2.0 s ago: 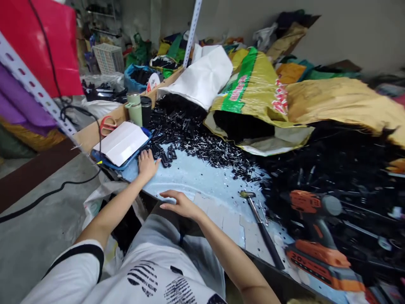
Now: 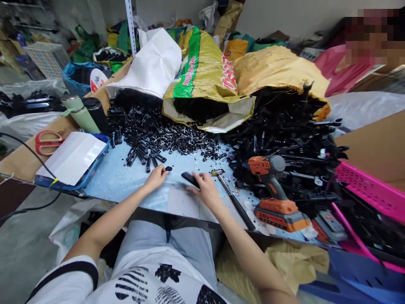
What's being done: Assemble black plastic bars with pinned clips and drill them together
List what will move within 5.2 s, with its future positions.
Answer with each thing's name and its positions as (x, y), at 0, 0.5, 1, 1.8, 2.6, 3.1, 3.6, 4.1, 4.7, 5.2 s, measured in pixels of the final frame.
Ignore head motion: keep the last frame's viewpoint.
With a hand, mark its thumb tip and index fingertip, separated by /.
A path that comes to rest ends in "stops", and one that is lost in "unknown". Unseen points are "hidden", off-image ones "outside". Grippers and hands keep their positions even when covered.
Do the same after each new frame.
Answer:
black plastic channel bar: (191, 179) (185, 195) (189, 195) (192, 193) (192, 184) (184, 192) (181, 197) (183, 199) (177, 192) (175, 194)
short black plastic clip: (166, 171) (169, 185) (172, 187) (178, 186) (184, 181) (169, 189) (166, 200) hidden hidden hidden
forked black plastic bar: hidden hidden hidden hidden hidden hidden (296, 177) (351, 148) (193, 204) (194, 206)
left hand: (169, 173)/(168, 174) (171, 186)/(171, 178) (176, 190)/(178, 179) (182, 189)/(185, 179) (185, 182)/(190, 174) (173, 183)/(170, 176) (170, 192)/(163, 180) (182, 201)/(186, 194) (191, 197)/(191, 189) (193, 214)/(191, 194)
right hand: (187, 188)/(190, 175) (184, 188)/(181, 178) (187, 188)/(184, 176) (189, 187)/(187, 173) (190, 188)/(191, 171) (203, 182)/(202, 169) (286, 172)/(296, 182) (315, 163)/(322, 158) (199, 208)/(201, 205) (199, 208)/(202, 206)

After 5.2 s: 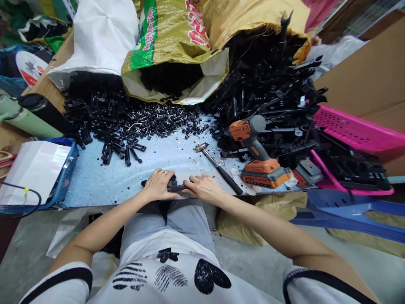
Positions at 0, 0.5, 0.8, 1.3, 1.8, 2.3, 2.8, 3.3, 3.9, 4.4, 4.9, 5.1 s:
black plastic channel bar: (160, 182) (158, 181) (160, 179) (163, 176) (163, 176) (166, 177) (168, 178) (170, 173) (179, 181) (160, 145) (157, 148) (157, 148)
forked black plastic bar: (181, 187) (179, 185) (181, 182) (191, 182) (191, 182) (185, 182) (186, 181) (186, 176) (186, 174) (163, 140) (157, 143) (157, 143)
left hand: (180, 197)/(175, 177) (175, 191)/(172, 177) (179, 188)/(176, 174) (160, 138)/(163, 137) (143, 172)/(146, 168) (147, 177)/(151, 172) (160, 189)/(165, 179) (169, 180)/(165, 174) (173, 189)/(177, 167) (157, 137)/(151, 128) (123, 111)/(119, 112) (117, 112)/(111, 110)
right hand: (184, 190)/(189, 186) (182, 187)/(186, 182) (184, 185)/(188, 180) (189, 139)/(188, 135) (182, 149)/(181, 148) (180, 175)/(179, 176) (181, 187)/(176, 175) (184, 182)/(190, 174) (168, 153)/(163, 146) (181, 92)/(185, 90) (175, 97)/(178, 94) (175, 97)/(179, 92)

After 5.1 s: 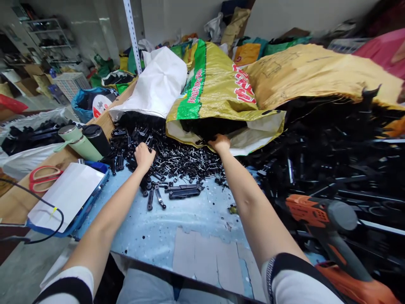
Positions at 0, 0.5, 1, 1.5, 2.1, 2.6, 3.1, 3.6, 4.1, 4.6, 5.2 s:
black plastic channel bar: hidden (205, 214) (195, 236) (199, 220) (201, 256) (192, 251) (195, 280) (188, 264) (184, 263) (189, 267) (178, 255)
short black plastic clip: (151, 149) (178, 237) (172, 244) (173, 241) (183, 246) (182, 240) (179, 282) (175, 273) (173, 267) (171, 262) (171, 262)
forked black plastic bar: hidden hidden hidden hidden hidden hidden hidden hidden hidden (291, 225) (217, 287)
left hand: (151, 149)/(147, 146) (180, 243)/(180, 237) (171, 245)/(176, 234) (175, 241)/(178, 230) (183, 248)/(189, 234) (180, 241)/(183, 223) outside (198, 279)/(210, 271) (195, 265)/(204, 260) (198, 249)/(195, 220) (195, 258)/(199, 249)
right hand: (210, 142)/(215, 139) (226, 227)/(223, 215) (202, 242)/(197, 226) (198, 223)/(200, 208) (201, 263)/(195, 233) (189, 258)/(190, 230) (192, 220)/(185, 208) (364, 187)/(372, 185) (393, 216)/(381, 218) (332, 269)/(314, 252) (224, 294)/(226, 278)

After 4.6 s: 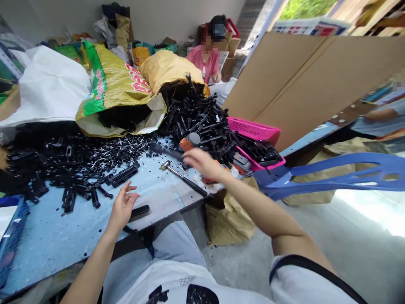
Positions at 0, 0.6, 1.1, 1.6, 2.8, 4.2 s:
black plastic channel bar: (134, 213) (131, 217) (127, 219) (124, 220) (132, 208) (136, 210)
forked black plastic bar: (170, 153) (161, 215) (152, 216) (147, 214) (153, 208) (153, 206)
left hand: (133, 197)/(130, 184) (143, 210)/(146, 204) (151, 223)/(144, 208) (145, 221)/(140, 210) (115, 177)/(115, 174) (133, 203)/(134, 208)
right hand: (185, 161)/(183, 160) (165, 214)/(165, 207) (155, 218)/(160, 211) (150, 214)/(154, 209) (145, 189)/(146, 184) (155, 209)/(161, 200)

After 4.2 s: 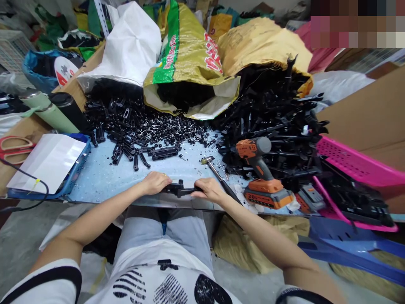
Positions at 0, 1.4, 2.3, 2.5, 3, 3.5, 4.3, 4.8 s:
black plastic channel bar: (170, 187) (190, 221) (161, 162) stops
forked black plastic bar: (187, 191) (200, 218) (163, 157) stops
black plastic channel bar: hidden hidden hidden (195, 107) (193, 188) (188, 179) (188, 169) (186, 186)
short black plastic clip: hidden hidden hidden hidden hidden hidden (158, 170) (171, 181)
left hand: (171, 180)/(169, 185) (183, 230)/(193, 205) (138, 116)/(134, 114) (132, 115)/(129, 112) (133, 120)/(130, 116) (134, 116)/(132, 115) (162, 171)/(160, 170) (170, 183)/(171, 175)
right hand: (190, 195)/(196, 190) (188, 187)/(179, 177) unknown

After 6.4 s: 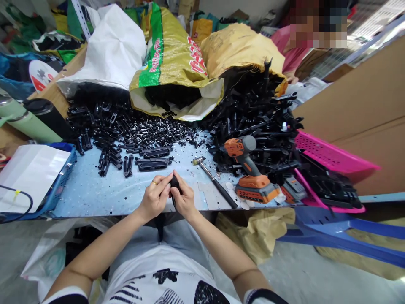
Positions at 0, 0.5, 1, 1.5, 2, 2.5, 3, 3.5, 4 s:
black plastic channel bar: (175, 185) (168, 189) (167, 190) (165, 191) (166, 193) (164, 191) (168, 191) (174, 194) (164, 189)
short black plastic clip: (170, 183) (154, 189) (162, 206) (160, 208) (162, 210) (160, 210) (165, 210) hidden hidden
forked black plastic bar: hidden hidden hidden (274, 134) (253, 136) (233, 156) (232, 157) (182, 206) (182, 199)
left hand: (167, 187)/(174, 173) (157, 187)/(155, 176) (165, 190)/(172, 185) (161, 192)/(169, 186) (174, 191)/(174, 177) (170, 195)/(172, 186) (171, 191)/(171, 180) (173, 193)/(176, 180) (171, 191)/(174, 185)
right hand: (172, 186)/(172, 169) (190, 164)/(191, 147) unknown

